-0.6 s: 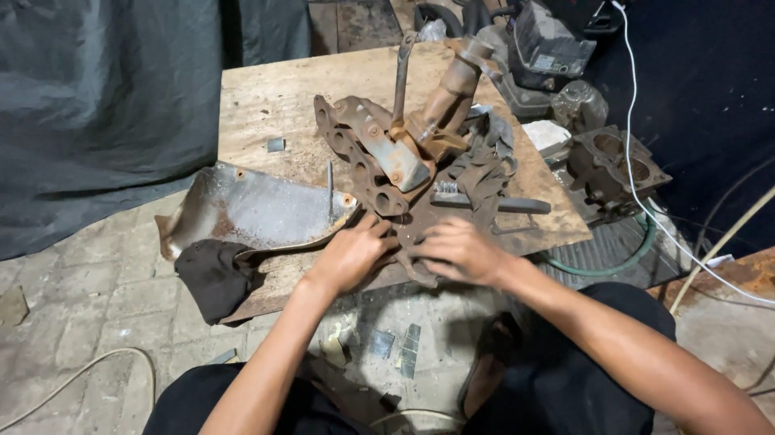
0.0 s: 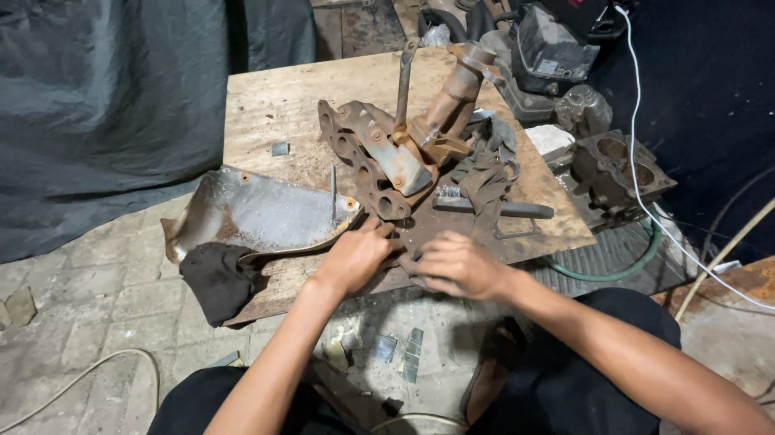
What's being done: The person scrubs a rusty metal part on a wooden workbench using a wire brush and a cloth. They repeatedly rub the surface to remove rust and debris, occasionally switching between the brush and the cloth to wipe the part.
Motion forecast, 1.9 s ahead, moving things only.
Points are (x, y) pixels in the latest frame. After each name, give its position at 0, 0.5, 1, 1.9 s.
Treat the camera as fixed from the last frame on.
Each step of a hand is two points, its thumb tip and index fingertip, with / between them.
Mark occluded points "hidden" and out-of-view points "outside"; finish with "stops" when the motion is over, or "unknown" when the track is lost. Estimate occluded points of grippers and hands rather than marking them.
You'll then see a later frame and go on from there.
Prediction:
small dark piece of abrasive cloth: (412, 266) (427, 235) (419, 251) (421, 250)
right hand: (421, 271)/(410, 266) (433, 240)/(426, 235) (425, 257)/(417, 248) (430, 262)/(424, 260)

